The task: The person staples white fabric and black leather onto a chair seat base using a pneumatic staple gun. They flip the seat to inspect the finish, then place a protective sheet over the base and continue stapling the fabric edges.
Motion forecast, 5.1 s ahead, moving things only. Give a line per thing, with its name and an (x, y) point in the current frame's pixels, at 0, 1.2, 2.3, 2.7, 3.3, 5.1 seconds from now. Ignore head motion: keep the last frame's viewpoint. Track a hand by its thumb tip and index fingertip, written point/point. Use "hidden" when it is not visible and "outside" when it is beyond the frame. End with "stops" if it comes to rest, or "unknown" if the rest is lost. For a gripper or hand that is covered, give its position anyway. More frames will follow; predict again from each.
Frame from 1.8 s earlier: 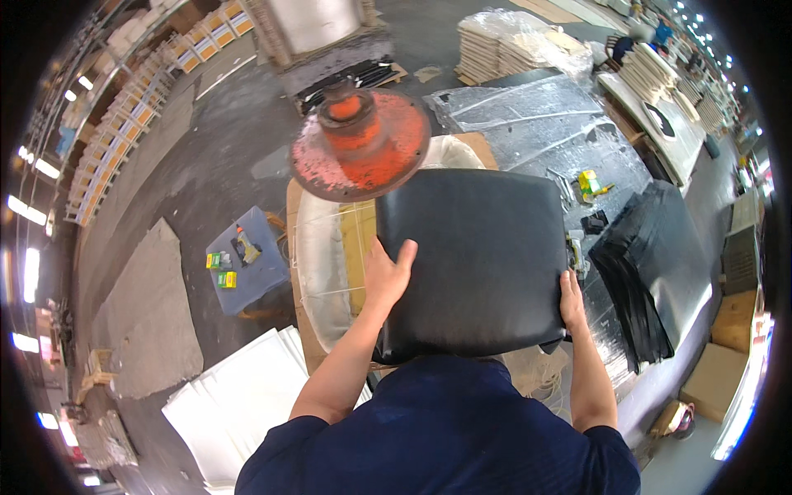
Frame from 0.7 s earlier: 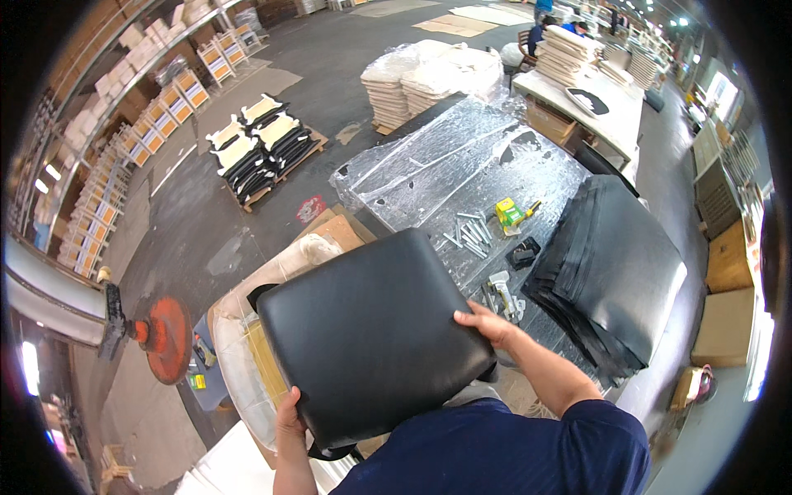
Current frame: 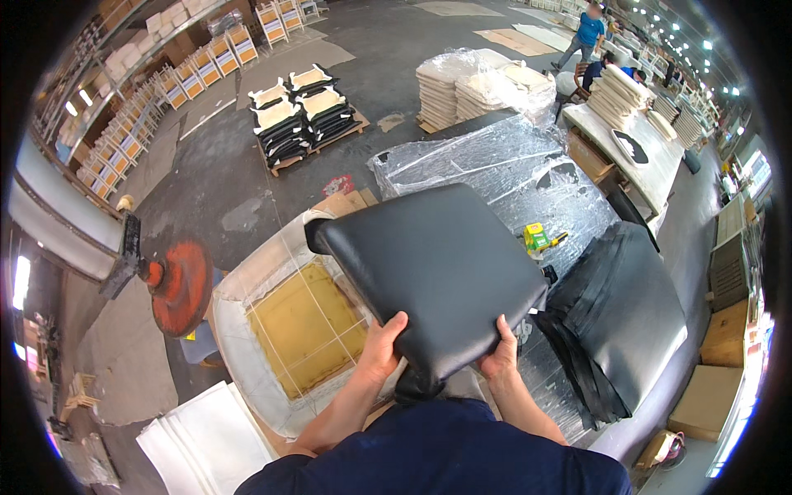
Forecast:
black upholstered seat cushion: (433, 278) (444, 165) stops
black leather sheet: (625, 316) (625, 316) (625, 316) (625, 316) (616, 320) (590, 255)
left hand: (404, 312)/(402, 296) (422, 298)/(420, 291) (363, 414)/(368, 404) (408, 380)/(407, 357) (388, 385)/(387, 350) (358, 420)/(341, 398)
right hand: (499, 313)/(486, 310) (468, 189)/(468, 201) (456, 399)/(456, 398) (494, 390)/(499, 386) (600, 381)/(597, 383) (713, 268)/(718, 248)

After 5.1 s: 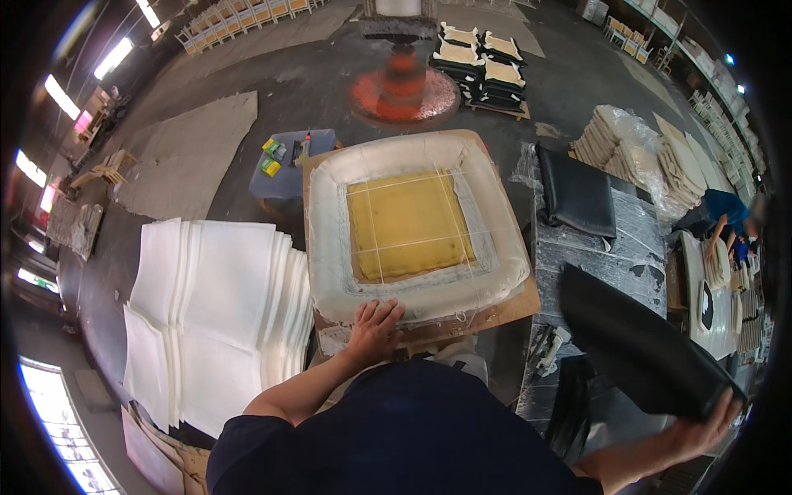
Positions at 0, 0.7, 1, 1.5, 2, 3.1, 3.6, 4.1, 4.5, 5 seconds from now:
black leather sheet: (643, 346) (527, 295) (441, 256) (395, 237) (400, 210) (409, 220) (407, 230) (411, 245) (413, 240) (413, 238)
left hand: (398, 335)/(402, 305) (403, 299)/(410, 265) (286, 263)/(292, 241) (312, 174)/(318, 172) (315, 187)/(305, 188) (311, 234)/(316, 237) (296, 253)/(304, 256) (301, 283)/(308, 285) stops
right hand: (728, 394)/(733, 391) (656, 293)/(660, 292) (582, 180)/(586, 203) (427, 121)/(434, 120) (493, 195)/(508, 194) (514, 214)/(522, 223) (519, 243)/(515, 247) (526, 274)/(523, 280) (527, 279)/(525, 284) (524, 281)/(524, 285)

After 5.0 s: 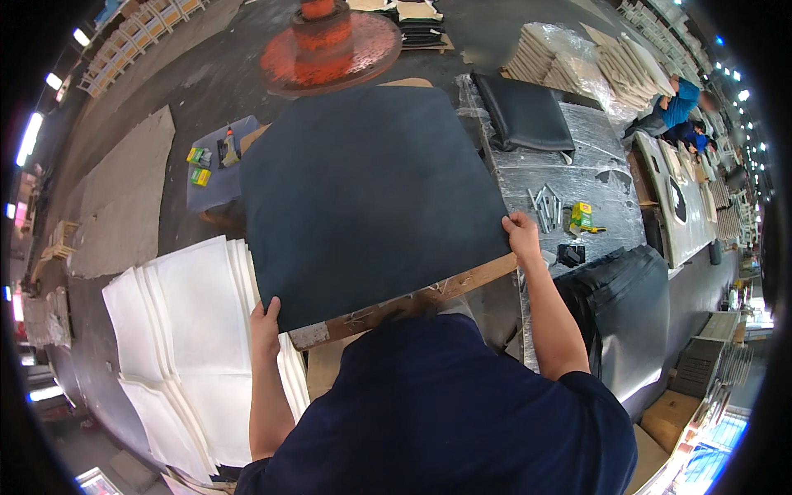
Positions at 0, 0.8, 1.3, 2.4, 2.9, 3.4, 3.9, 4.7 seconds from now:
left hand: (275, 293)/(278, 287) (279, 296)/(280, 289) (283, 300)/(286, 292) (288, 299)/(274, 288) (409, 298)/(413, 266) (406, 298)/(414, 267) (306, 190)/(302, 164) (257, 188)/(249, 177)
right hand: (500, 215)/(500, 219) (494, 218)/(494, 223) (491, 219)/(492, 222) (495, 219)/(494, 222) (496, 219)/(496, 219) (501, 191)/(503, 186) (403, 108)/(403, 93) (429, 84)/(431, 70)

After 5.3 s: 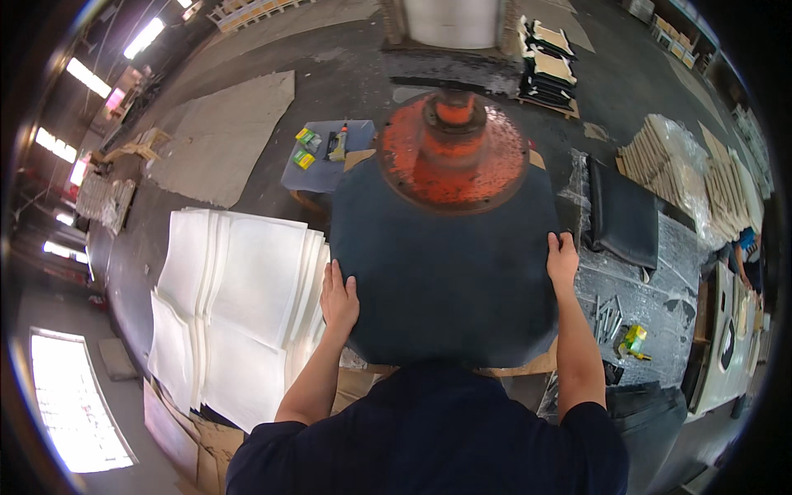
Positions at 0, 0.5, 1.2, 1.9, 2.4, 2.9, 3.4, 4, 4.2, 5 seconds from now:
black leather sheet: (443, 257) (452, 248) (432, 243) stops
plywood seat base with white foam: (257, 278) (257, 278) (257, 278) (238, 283) (246, 274) (235, 262) (199, 242) (213, 237) (208, 259) (124, 244)
left hand: (351, 276)/(332, 257) (359, 272)/(338, 254) (287, 324)/(277, 320) (271, 318)/(265, 303) (280, 312)/(277, 293) (259, 313)/(259, 291) (192, 275)/(181, 265) (207, 273)/(196, 258) (191, 263)/(183, 253) (69, 289)/(81, 269)
right hand: (550, 231)/(558, 234) (560, 225)/(566, 227) (411, 351)/(417, 344) (421, 355)/(425, 350) (423, 364)/(428, 361) (430, 356)/(438, 356) (460, 369)/(460, 364) (437, 365)/(435, 360) (425, 356)/(423, 351) (197, 326)/(195, 309)

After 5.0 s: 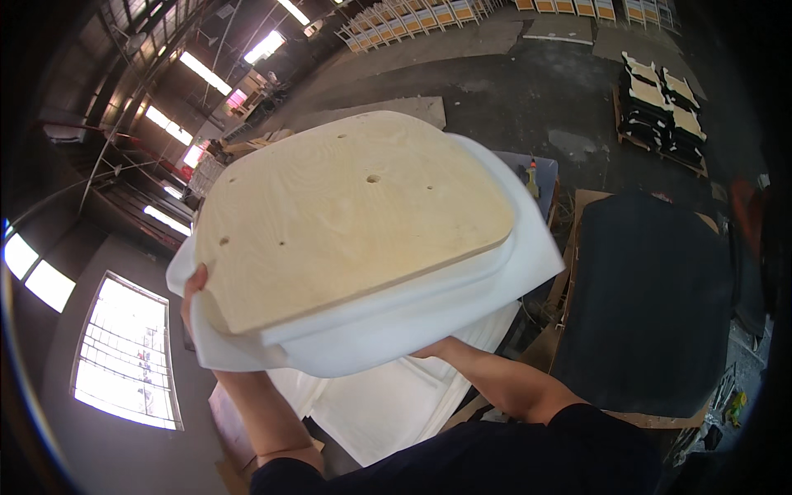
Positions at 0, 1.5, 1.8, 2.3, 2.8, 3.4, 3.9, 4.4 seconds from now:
plywood seat base with white foam: (353, 223) (515, 245) (542, 266) (648, 302) (664, 313) stops
left hand: (205, 259)/(232, 235) (373, 332)/(373, 308) (438, 304)/(439, 281) (564, 264)/(560, 247) (594, 251)/(591, 242) (594, 253)/(595, 247) (597, 249)/(597, 240) (599, 254)/(595, 239)
right hand: (393, 351)/(386, 328) (695, 223)/(652, 192) (679, 296)/(658, 264) (720, 347)/(725, 312) (720, 355)/(725, 325) (713, 355)/(716, 329) (713, 353)/(717, 330) (708, 352)/(717, 342)

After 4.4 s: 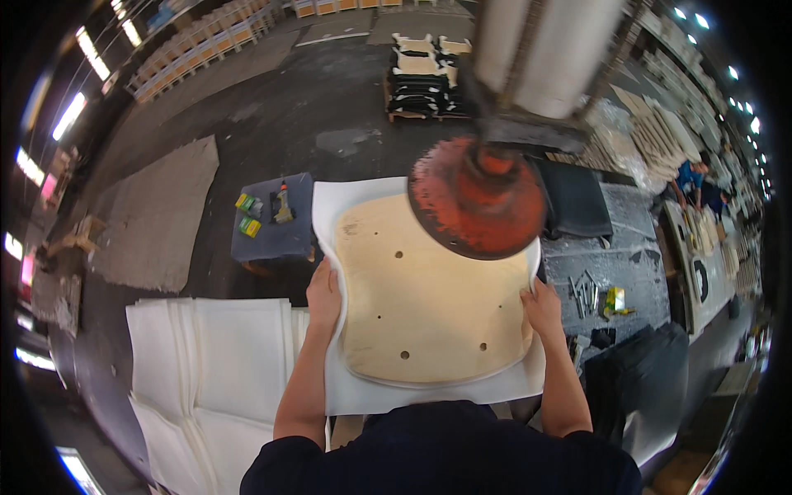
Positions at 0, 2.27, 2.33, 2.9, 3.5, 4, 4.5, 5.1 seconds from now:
plywood seat base with white foam: (433, 291) (134, 405) (141, 385) (115, 373) (187, 324) (328, 281) (427, 272) (434, 279)
left hand: (333, 268)/(328, 254) (147, 442)/(77, 384) (158, 430)/(106, 389) unknown
right hand: (522, 291)/(531, 275) (104, 386)/(95, 409) (113, 376)/(105, 400) (314, 194)/(315, 165) (297, 229)/(276, 220) (465, 231)/(438, 212) (525, 271)/(509, 251) (524, 274)/(512, 255)

